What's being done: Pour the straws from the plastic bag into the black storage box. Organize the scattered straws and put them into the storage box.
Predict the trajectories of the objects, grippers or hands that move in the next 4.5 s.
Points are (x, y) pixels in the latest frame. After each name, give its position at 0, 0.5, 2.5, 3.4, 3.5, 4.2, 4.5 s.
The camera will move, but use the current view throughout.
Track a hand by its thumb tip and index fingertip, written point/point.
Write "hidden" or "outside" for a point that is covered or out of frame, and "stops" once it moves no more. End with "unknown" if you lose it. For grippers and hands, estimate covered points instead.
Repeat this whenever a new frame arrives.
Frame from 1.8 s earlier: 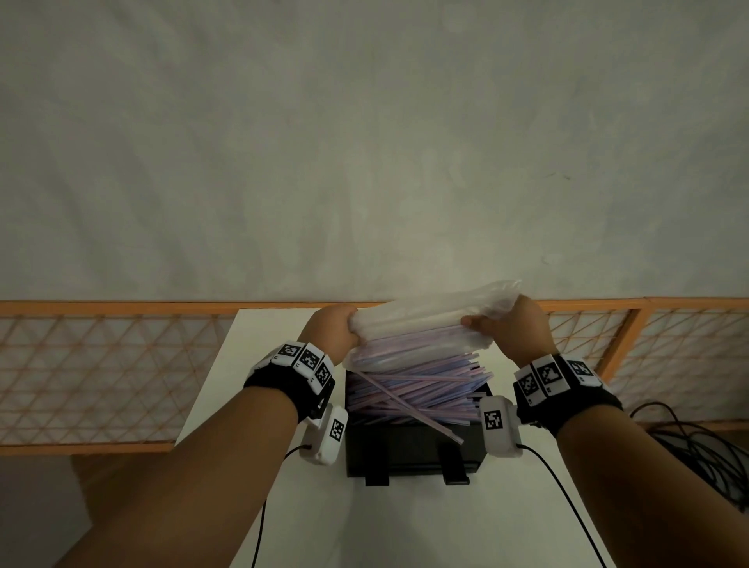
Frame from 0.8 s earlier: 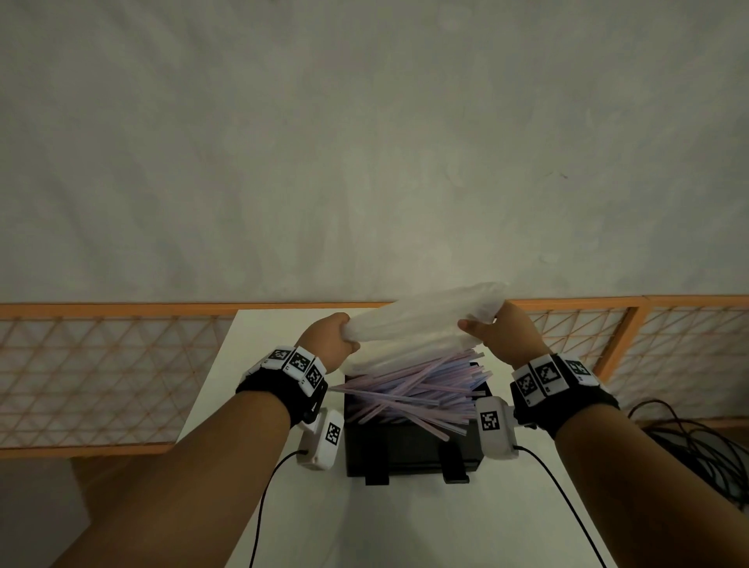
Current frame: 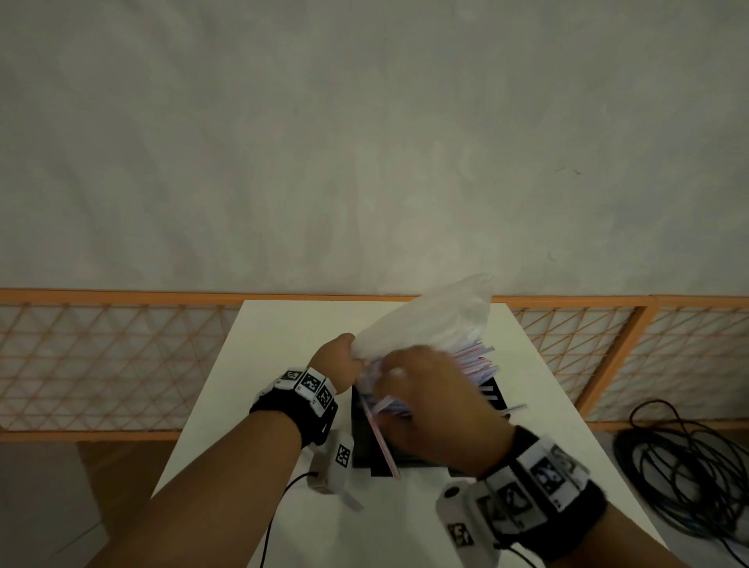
clear plastic bag: (427, 323) (422, 321) (253, 510) (234, 444) stops
bunch of pink and purple straws: (451, 372) (436, 373) (426, 379) (426, 379) (422, 365) (441, 371) (439, 383)
single pink straw: (350, 500) (350, 500) (271, 505) (342, 433) (355, 406) hidden hidden
left hand: (365, 359)/(357, 352) (362, 358)/(353, 355) outside (344, 435)/(351, 419) (333, 419)/(330, 419) (429, 418)/(402, 378) (419, 404)/(400, 369)
right hand: (379, 413)/(381, 393) (400, 454)/(382, 438) (290, 490)/(296, 489) (356, 429)/(342, 422) (381, 418)/(372, 395) (437, 407)/(435, 386) (457, 376)/(467, 366)

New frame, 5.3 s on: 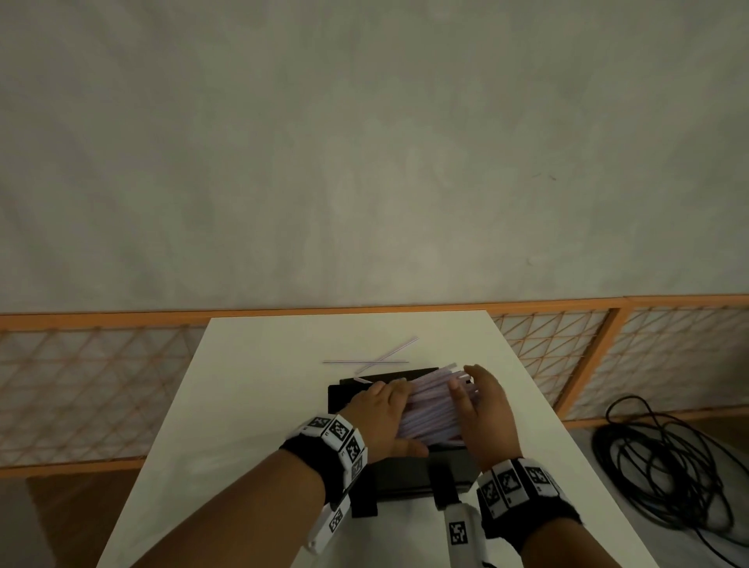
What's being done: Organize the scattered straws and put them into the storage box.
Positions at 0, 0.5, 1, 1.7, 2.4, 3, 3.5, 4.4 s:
bunch of pink and purple straws: (428, 408) (430, 411) (433, 407) (430, 378) stops
left hand: (428, 449)/(409, 382) (415, 447)/(412, 390) (398, 433)/(407, 391) (397, 395)/(402, 369) (396, 412)/(400, 381) stops
right hand: (451, 379)/(465, 367) (456, 379)/(465, 371) (466, 381)/(464, 376) (389, 467)/(387, 441) (399, 472)/(404, 464) (396, 471)/(403, 454) (406, 458)/(390, 425) (406, 476)/(410, 462)

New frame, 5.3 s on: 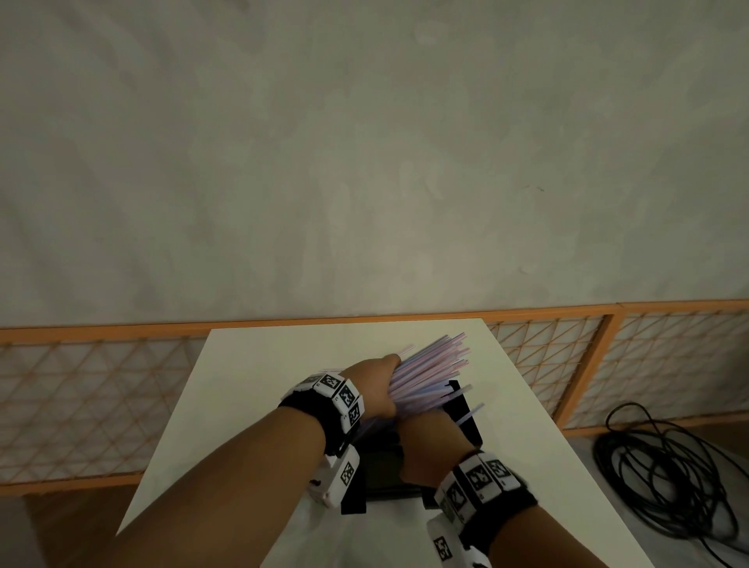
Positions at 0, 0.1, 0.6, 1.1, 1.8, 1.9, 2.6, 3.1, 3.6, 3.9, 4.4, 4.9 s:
bunch of pink and purple straws: (419, 375) (417, 374) (421, 358) (416, 353) (413, 347) (413, 347) (416, 355) (415, 349) (412, 353) (413, 356) (411, 355) (410, 361)
left hand: (391, 407)/(395, 374) (392, 401)/(397, 370) (395, 391)/(395, 363) (391, 386)/(391, 357) (389, 380)/(388, 356) (388, 382)/(387, 355) (392, 393)/(391, 362) (391, 386)/(390, 357) (391, 389)/(388, 360) stops
right hand: (403, 453)/(407, 447) (415, 443)/(416, 447) (402, 436)/(414, 447) (402, 426)/(397, 402) (411, 418)/(416, 400) (409, 412)/(422, 400) (399, 444)/(418, 432) (432, 421)/(433, 421) (410, 436)/(404, 418) (458, 380)/(469, 364) (421, 424)/(428, 430) (386, 495)/(384, 465)

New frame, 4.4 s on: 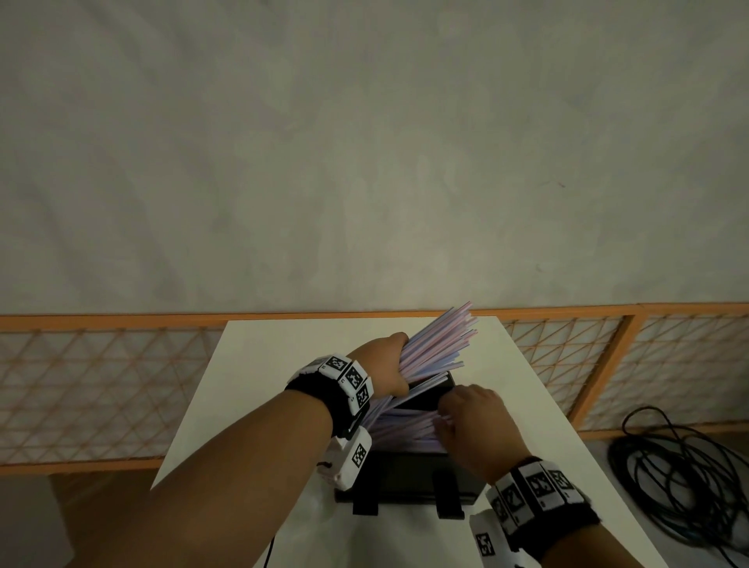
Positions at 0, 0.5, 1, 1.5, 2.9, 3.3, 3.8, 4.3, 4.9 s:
bunch of pink and purple straws: (426, 350) (426, 357) (425, 348) (424, 345) (423, 426) (414, 423) (413, 426) (425, 418) (424, 412)
left hand: (404, 387)/(403, 356) (403, 389)/(403, 356) (404, 385)/(402, 351) (405, 385)/(403, 353) (411, 432)/(393, 390) (427, 453)/(405, 399) (391, 418)/(381, 386) (383, 479)/(387, 405) (383, 476)/(387, 395)
right hand: (435, 419)/(442, 426) (399, 488)/(397, 458) (408, 475)/(410, 453) (393, 471)/(401, 407) (453, 416)/(467, 387) (423, 445)/(418, 408) (432, 451)/(445, 439) (410, 483)/(415, 464) (401, 481)/(402, 456)

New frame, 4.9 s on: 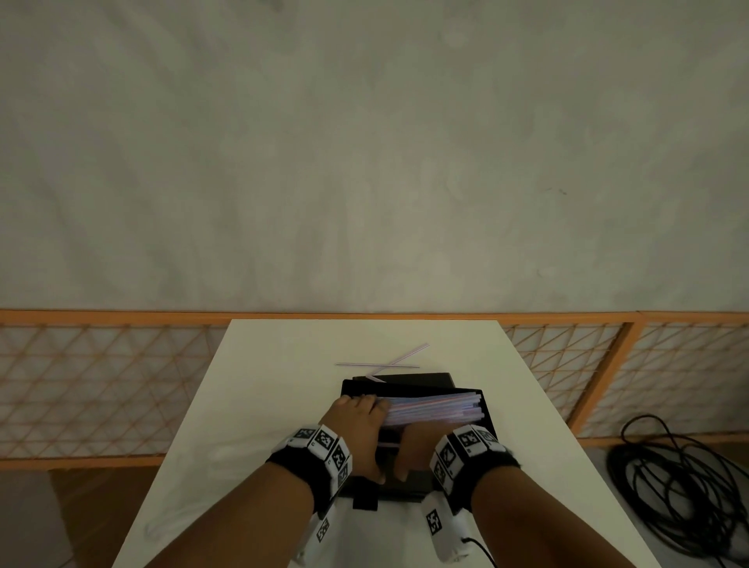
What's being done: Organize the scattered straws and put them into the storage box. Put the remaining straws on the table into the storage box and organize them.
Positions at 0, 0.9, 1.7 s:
bunch of pink and purple straws: (424, 411) (412, 426) (413, 458)
left hand: (383, 473)/(388, 393) (389, 472)/(388, 405) (374, 526)/(384, 492)
right hand: (401, 478)/(402, 454) (411, 442)/(427, 426) (444, 421)/(434, 411)

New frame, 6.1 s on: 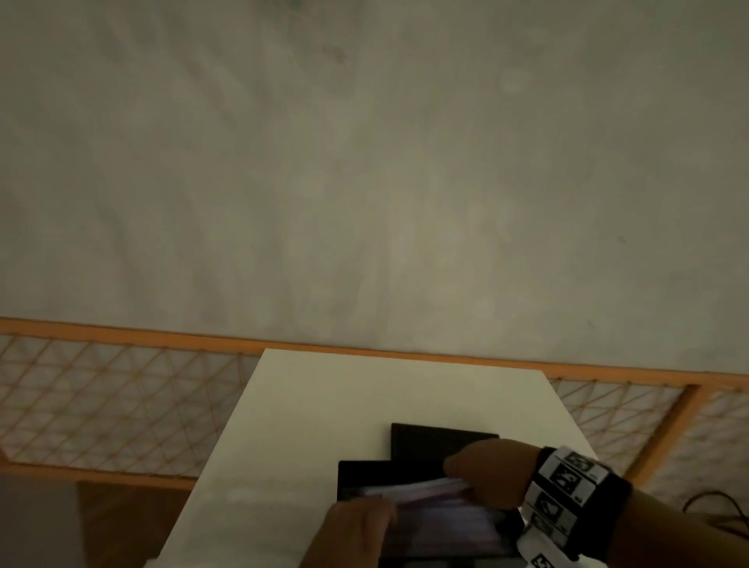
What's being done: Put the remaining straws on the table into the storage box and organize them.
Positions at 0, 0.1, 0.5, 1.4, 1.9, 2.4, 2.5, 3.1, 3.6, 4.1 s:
bunch of pink and purple straws: hidden (428, 525) (430, 517) (439, 506) (435, 491) (401, 522) (404, 520) (429, 510) (425, 521) (425, 517)
black storage box: (424, 515) (424, 515) (424, 515) (424, 515) (424, 515) (424, 515) (424, 515) (444, 533) (438, 544) (437, 537)

